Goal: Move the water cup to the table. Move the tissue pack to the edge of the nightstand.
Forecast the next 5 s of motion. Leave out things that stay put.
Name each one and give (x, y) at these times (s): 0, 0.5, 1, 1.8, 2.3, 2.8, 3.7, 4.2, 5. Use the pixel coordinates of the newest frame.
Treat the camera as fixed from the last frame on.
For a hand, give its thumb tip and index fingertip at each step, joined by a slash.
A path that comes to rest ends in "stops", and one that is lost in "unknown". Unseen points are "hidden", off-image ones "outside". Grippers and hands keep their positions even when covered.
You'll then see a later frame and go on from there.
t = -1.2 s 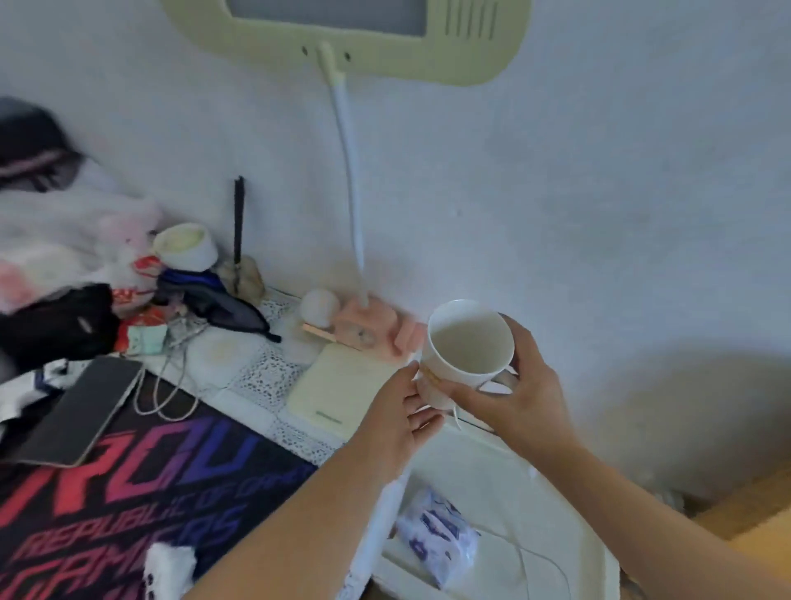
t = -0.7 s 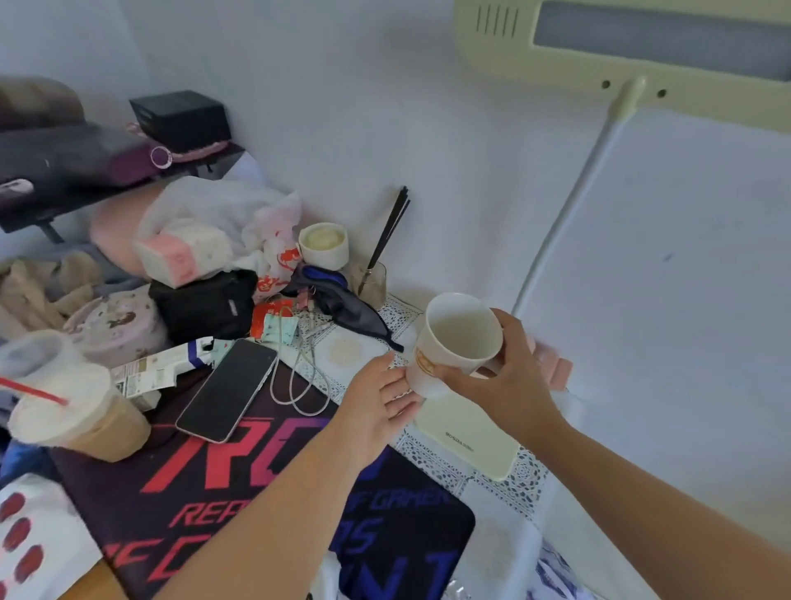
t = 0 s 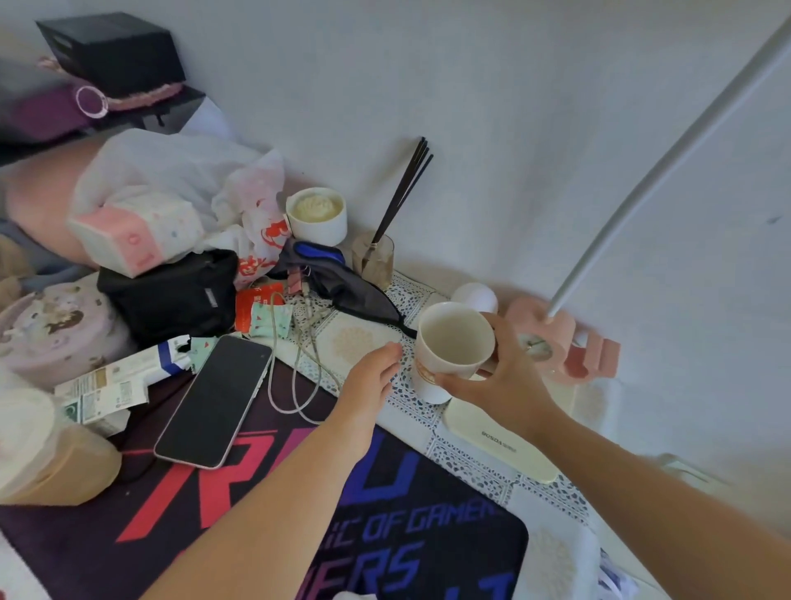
white ceramic mug: (450, 350) (445, 353) (425, 365) (425, 365) (425, 365) (425, 365) hidden hidden hidden
white and purple tissue pack: (614, 579) (614, 579) (614, 579) (614, 579) (617, 572) (653, 599) (734, 567) (768, 550) (749, 581)
left hand: (397, 349)/(407, 345) (404, 354)/(426, 359) (444, 433)/(438, 407) (664, 597)/(603, 516) (623, 597)/(592, 515) outside/(653, 554) (591, 556)/(577, 508) (618, 563)/(589, 518) (610, 563)/(593, 513)
right hand: (435, 380)/(465, 321) (432, 388)/(465, 318) (673, 447)/(678, 412) outside/(736, 581) outside/(725, 590) outside/(653, 578) (699, 584)/(762, 560) (734, 563)/outside (714, 585)/(777, 586)

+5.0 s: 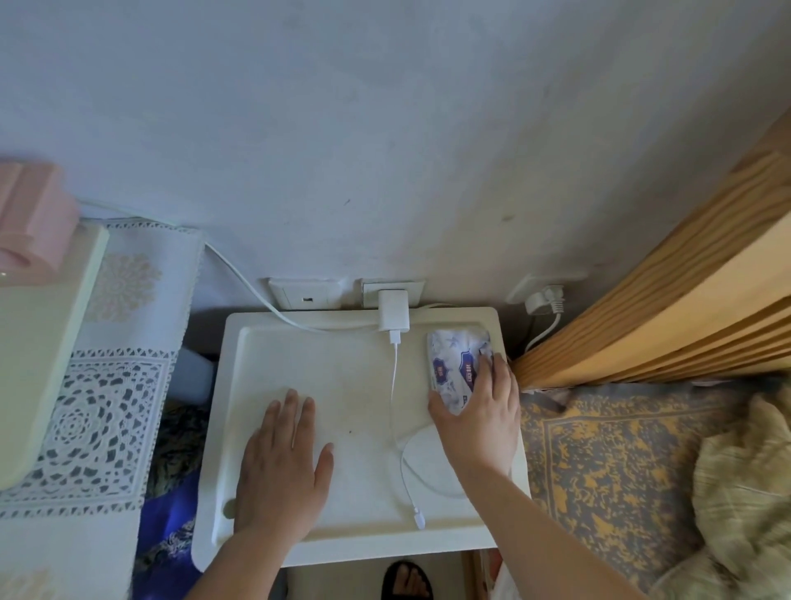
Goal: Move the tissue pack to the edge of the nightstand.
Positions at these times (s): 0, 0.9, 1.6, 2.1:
right hand: (435, 390)/(487, 354) (424, 501)/(458, 454) (439, 373)/(450, 332) (435, 372)/(446, 335)

